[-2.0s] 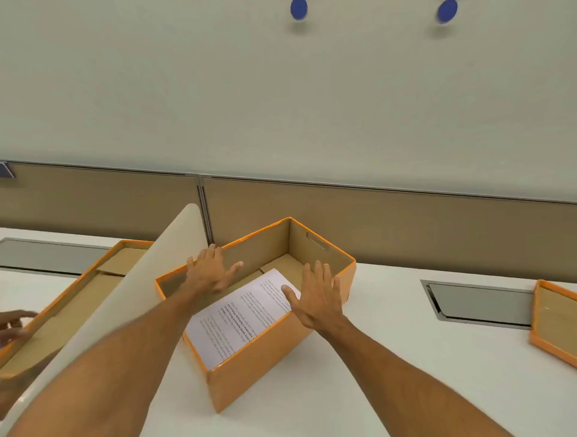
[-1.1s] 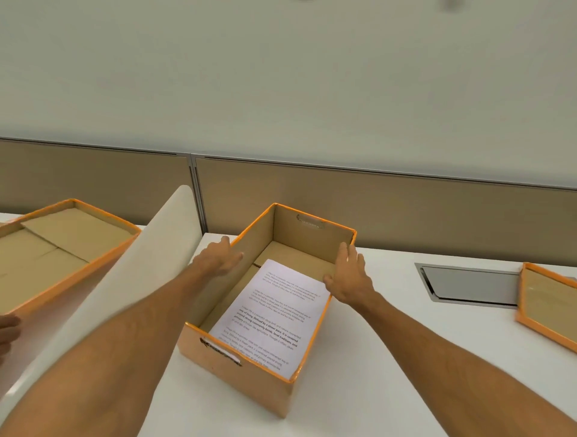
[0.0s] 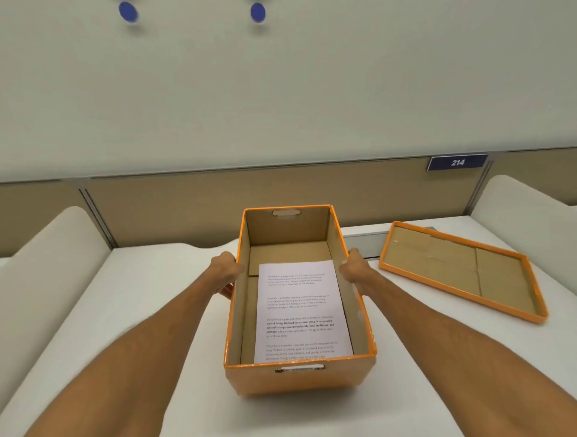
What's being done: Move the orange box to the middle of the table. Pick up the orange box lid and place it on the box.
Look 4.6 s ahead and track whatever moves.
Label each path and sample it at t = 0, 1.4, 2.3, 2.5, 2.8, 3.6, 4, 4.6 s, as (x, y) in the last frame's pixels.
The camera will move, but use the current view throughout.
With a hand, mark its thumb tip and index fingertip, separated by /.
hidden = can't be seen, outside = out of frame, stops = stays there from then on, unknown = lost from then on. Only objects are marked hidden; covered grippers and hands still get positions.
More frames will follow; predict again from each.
orange cardboard box: (296, 302) (348, 342) (343, 308) stops
orange box lid: (462, 268) (462, 268) (462, 268) (462, 268) (448, 268) (454, 280) (455, 262) (425, 220)
left hand: (241, 270)/(238, 272) (306, 282)/(290, 254) (472, 272)/(444, 258) (467, 275)/(441, 265) (453, 280)/(428, 269) (428, 286)/(402, 267) (417, 255)/(408, 243) (383, 217)/(371, 195)
right hand: (344, 268)/(348, 259) (390, 275)/(400, 272) (509, 259)/(517, 246) (499, 259)/(505, 250) (477, 254)/(482, 241) (483, 256)/(480, 250) (501, 251)/(491, 243) (482, 209)/(474, 207)

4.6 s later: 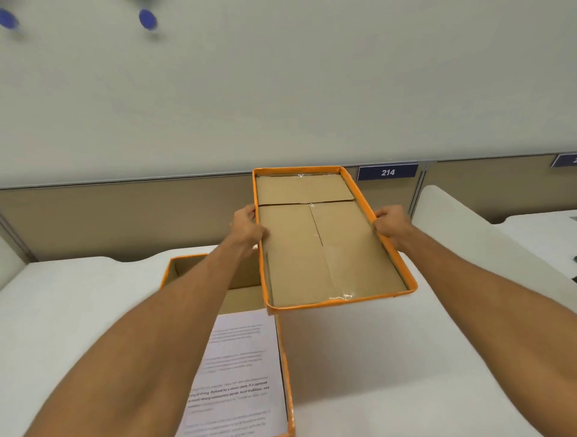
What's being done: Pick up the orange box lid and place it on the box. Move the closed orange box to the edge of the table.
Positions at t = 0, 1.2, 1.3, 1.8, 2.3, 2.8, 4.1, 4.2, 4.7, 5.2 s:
orange box lid: (323, 236) (196, 263) (197, 251) (206, 228) (201, 236) (207, 275) (223, 333) (221, 336) (215, 336) (209, 342)
left hand: (268, 234)/(263, 210) (151, 204)/(130, 187) (159, 188)/(129, 176) (155, 184)/(161, 198) (118, 227)/(138, 246) (135, 256)/(143, 262) (151, 303)/(150, 309) (150, 306)/(148, 311) (151, 333)/(140, 332) (141, 359)/(132, 366)
right hand: (376, 224)/(372, 222) (167, 186)/(183, 206) (154, 165)/(166, 185) (188, 151)/(217, 149) (229, 174)/(240, 179) (244, 241)/(252, 239) (259, 297)/(271, 293) (259, 301)/(270, 295) (260, 325)/(286, 325) (261, 342)/(288, 343)

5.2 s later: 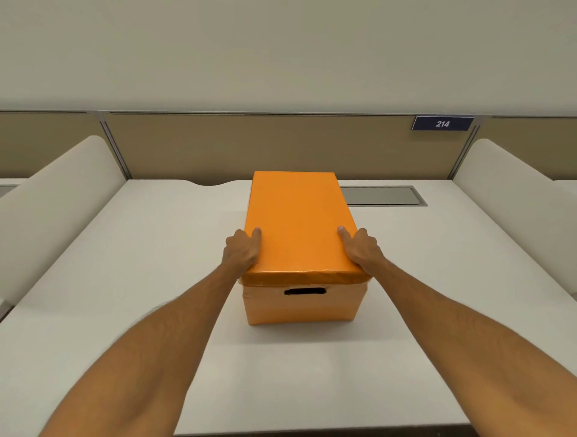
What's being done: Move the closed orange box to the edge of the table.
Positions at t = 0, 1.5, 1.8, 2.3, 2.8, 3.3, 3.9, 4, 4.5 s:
orange cardboard box: (303, 303) (303, 303) (303, 303) (303, 303) (303, 300) (218, 265) (118, 239) (111, 235) (103, 223)
orange box lid: (300, 225) (303, 241) (302, 238) (304, 237) (299, 235) (229, 205) (148, 191) (142, 189) (135, 183)
left hand: (257, 227)/(243, 237) (288, 206)/(273, 192) (286, 200)/(273, 191) (278, 204)/(252, 188) (268, 210)/(249, 216) (192, 181)/(178, 186) (112, 168)/(106, 175) (107, 167)/(102, 173) (98, 161)/(93, 167)
right hand: (341, 227)/(356, 236) (301, 204)/(315, 190) (298, 201)/(309, 190) (314, 195)/(333, 184) (321, 211)/(336, 207) (249, 182)/(264, 183) (169, 170)/(186, 172) (164, 168)/(180, 171) (157, 164)/(172, 166)

